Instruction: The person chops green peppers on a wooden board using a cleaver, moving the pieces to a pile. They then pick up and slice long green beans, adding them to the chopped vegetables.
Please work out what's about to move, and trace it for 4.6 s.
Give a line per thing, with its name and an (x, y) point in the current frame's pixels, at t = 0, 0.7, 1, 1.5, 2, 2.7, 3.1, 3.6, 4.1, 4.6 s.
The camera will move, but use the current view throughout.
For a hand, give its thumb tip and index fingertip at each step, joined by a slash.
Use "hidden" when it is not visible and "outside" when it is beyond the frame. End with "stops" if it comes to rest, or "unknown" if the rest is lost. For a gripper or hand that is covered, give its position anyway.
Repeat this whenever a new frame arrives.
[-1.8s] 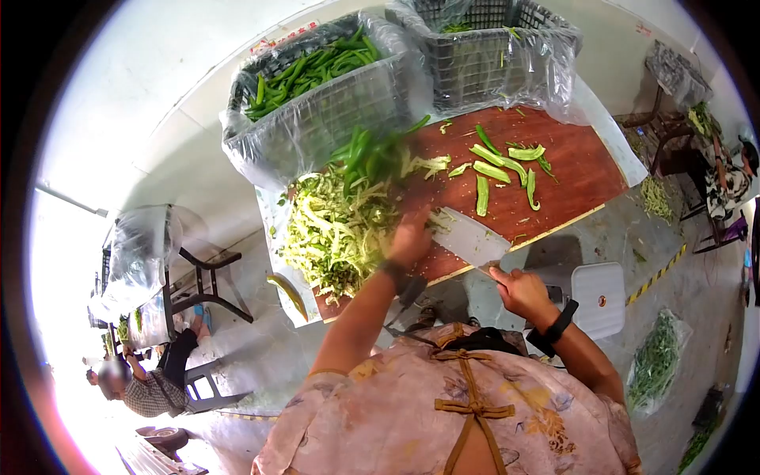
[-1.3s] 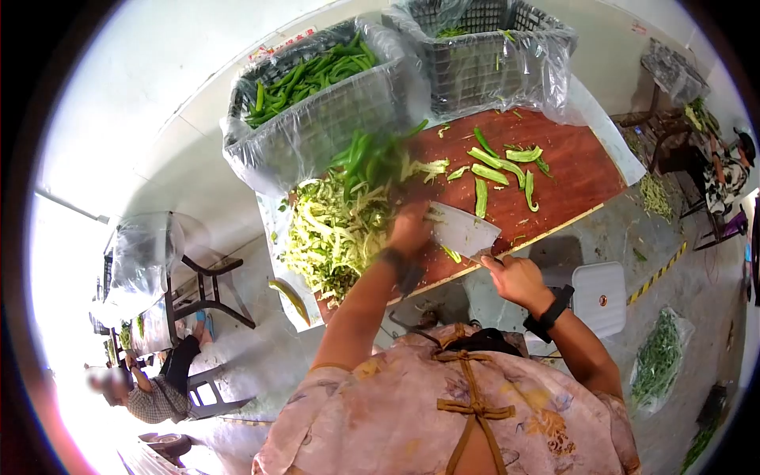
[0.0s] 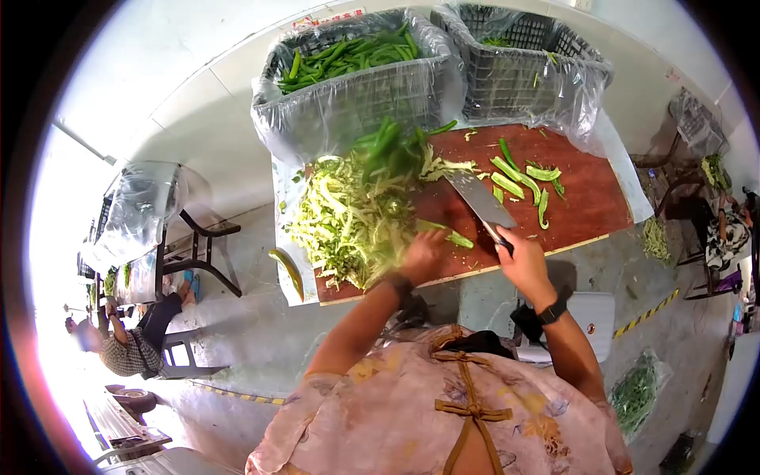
steel cleaver: (481, 201) (502, 249) (491, 252) (483, 241) (481, 190) (533, 277) (507, 220) (464, 177) (482, 206) (522, 240)
long green pepper half: (446, 233) (457, 221) (458, 218) (454, 214) (458, 223) (450, 208) (434, 212) (410, 219) (436, 214) (518, 143)
pale pepper pith strips: (446, 167) (446, 167) (446, 167) (446, 167) (431, 168) (460, 173) (460, 173) (439, 165) (414, 174) hidden
left hand: (445, 256)/(451, 242) (462, 259)/(465, 241) (461, 264)/(463, 247) (459, 262)/(462, 245) (457, 261)/(462, 245) (471, 237)/(475, 231) (445, 219)/(447, 213) (412, 218)/(414, 212) (429, 189)/(432, 185) (454, 156)/(454, 146)
right hand: (498, 244)/(498, 224) (518, 305)/(520, 284) (506, 302)/(506, 281) (495, 290)/(494, 270) (494, 236)/(494, 216) (543, 331)/(548, 313) (517, 279)/(527, 255) (468, 219)/(478, 201) (501, 263)/(505, 241) (546, 297)/(548, 275)

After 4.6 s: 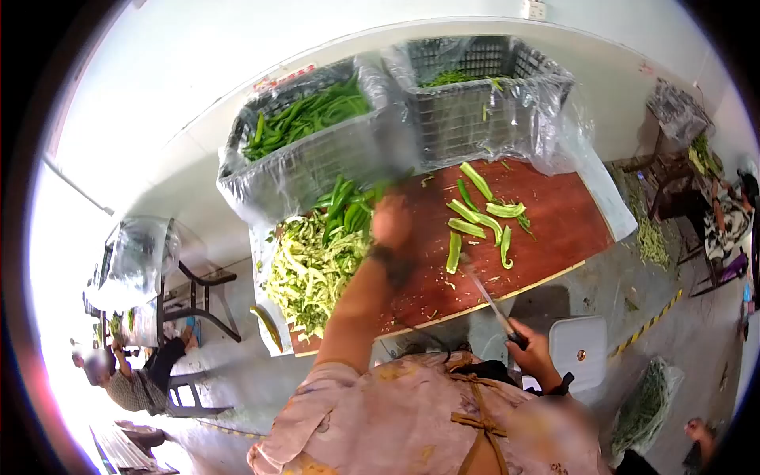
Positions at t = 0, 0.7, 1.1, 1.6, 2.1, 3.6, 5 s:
steel cleaver: (480, 285) (495, 250) (478, 290) (483, 290) (484, 294) (471, 289) (440, 284)
pale green pepper half: (454, 252) (503, 222) (494, 231) stops
green pepper: hidden hidden (440, 265) (443, 274) (444, 276) stops
left hand: (406, 207)/(405, 197) (393, 201)/(395, 197) (426, 267)/(436, 261) (448, 298)/(456, 271) (449, 298)/(458, 269) (433, 297)/(432, 269) (417, 294)/(421, 281)
right hand: (508, 341)/(511, 318) (501, 300)/(508, 280) (497, 334)/(492, 335) (495, 333)/(492, 335) (495, 336)/(493, 339) (486, 330)/(484, 333) (459, 321)/(458, 320)

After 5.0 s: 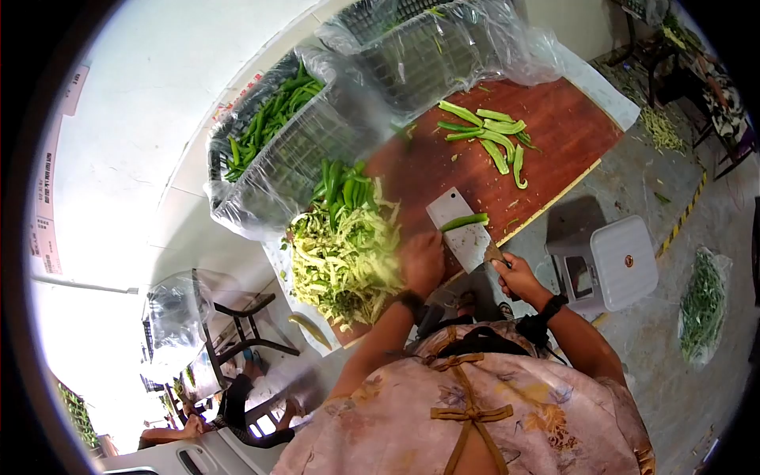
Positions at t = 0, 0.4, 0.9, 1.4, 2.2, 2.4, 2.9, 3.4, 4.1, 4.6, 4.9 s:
steel cleaver: (460, 228) (455, 225) (456, 226) (508, 206) (515, 233) (513, 230) (512, 224) (509, 221) (486, 216) (476, 207) (486, 196)
green pepper: (463, 222) (462, 215) (446, 188) (397, 188) stops
tapered green pepper half: hidden (476, 214) (476, 214) (465, 212) (458, 205) stops
left hand: (439, 246)/(439, 232) (442, 233)/(439, 224) (441, 216)/(437, 210) (455, 242)/(454, 237) (471, 225)/(468, 205) (462, 224)/(462, 202) (459, 228)/(462, 204) (449, 224)/(446, 197) (444, 215)/(445, 194) (449, 215)/(453, 200) (434, 180)/(435, 168)
right hand: (492, 260)/(490, 259) (486, 257)/(488, 251) (489, 254)/(490, 247) (541, 285)/(540, 253) (549, 290)/(543, 267) (548, 287)/(541, 267) (550, 276)/(541, 259) (547, 272)/(537, 256) (524, 267)/(514, 250) (507, 256)/(497, 239) (517, 253)/(509, 233)

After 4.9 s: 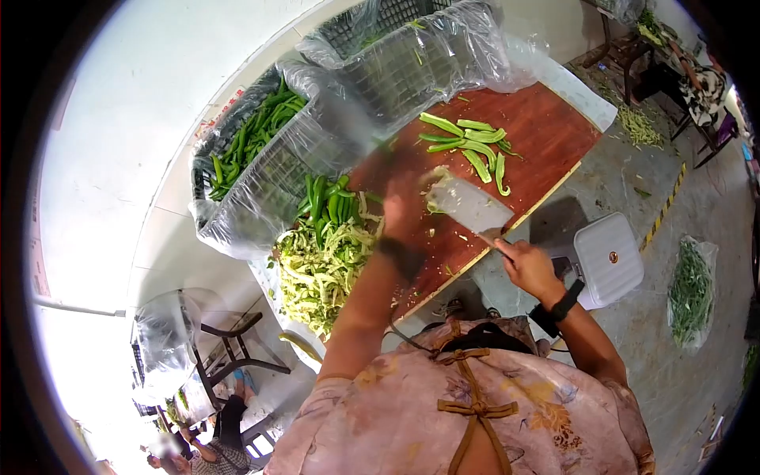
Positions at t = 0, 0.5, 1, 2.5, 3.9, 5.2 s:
steel cleaver: (470, 205) (500, 238) (498, 243) (486, 264) (474, 245) (428, 230)
green pepper: (373, 197) (405, 218) (432, 235) (437, 243) (416, 231) (434, 264)
left hand: (418, 192)/(419, 180) (405, 223)/(408, 217) (429, 244)/(427, 233) (435, 248)/(436, 237) (429, 248)/(423, 247) (438, 266)/(432, 258)
right hand: (504, 259)/(495, 240) (533, 292)/(527, 275) (533, 298)/(527, 281) (527, 313)/(516, 300) (516, 295)/(508, 277) (461, 271)/(451, 253)

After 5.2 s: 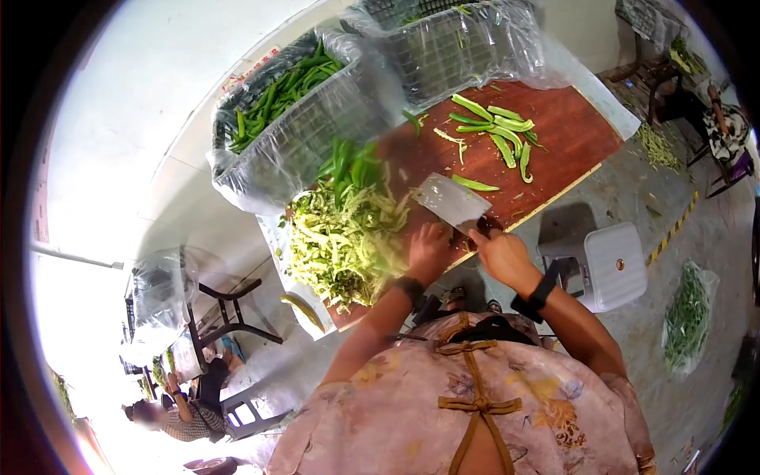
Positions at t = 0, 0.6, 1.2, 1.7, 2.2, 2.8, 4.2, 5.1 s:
steel cleaver: (452, 202) (491, 205) (490, 231) (487, 233) (461, 208) (431, 197) (445, 149) (519, 201)
green pepper: (452, 239) (444, 223) (454, 210) (450, 212) (459, 234) hidden (411, 203) (471, 126)
tapered green pepper half: (475, 184) (475, 184) (475, 184) (475, 184) (475, 184) (475, 184) (471, 124) (476, 126)
left hand: (455, 242)/(450, 233) (433, 213)/(438, 202) (452, 241)/(450, 235) (457, 252)/(458, 248) (457, 252)/(459, 246) (453, 246)/(457, 235) (410, 207)/(403, 188) (427, 134)/(424, 127)
right hand: (480, 247)/(472, 228) (525, 264)/(520, 244) (524, 285)/(516, 264) (520, 287)/(512, 269) (492, 255)/(483, 238) (478, 240)/(463, 223) (473, 189)/(476, 170) (541, 266)/(543, 251)

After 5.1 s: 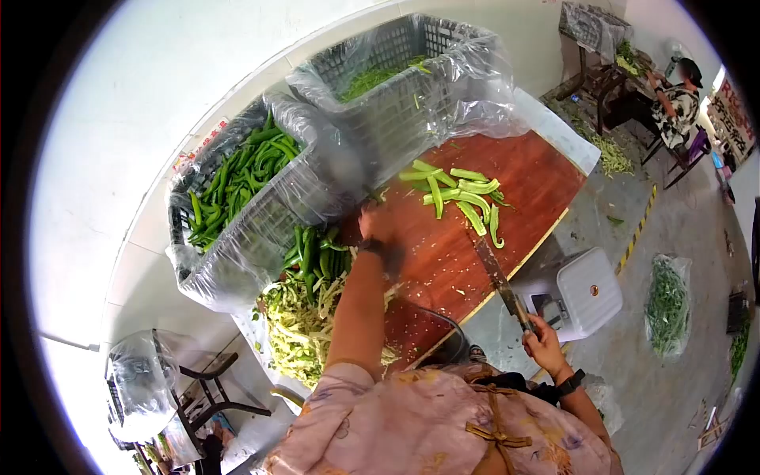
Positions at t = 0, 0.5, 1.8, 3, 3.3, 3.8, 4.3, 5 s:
steel cleaver: (494, 270) (508, 269) (494, 282) (490, 287) (488, 291) (478, 291) (472, 288) (463, 289)
slender green pepper: (378, 198) (429, 252) (459, 271) stops
left hand: (391, 210)/(387, 200) (413, 260)/(414, 250) (456, 291)/(463, 266) (446, 289)/(447, 264) (449, 294)/(448, 267) unknown
right hand: (524, 330)/(523, 313) (526, 314)/(527, 320) (518, 318)/(516, 327) (514, 323)/(513, 334) (510, 327)/(509, 340) (499, 330)/(499, 341) (494, 327)/(493, 339) (484, 326)/(485, 338)

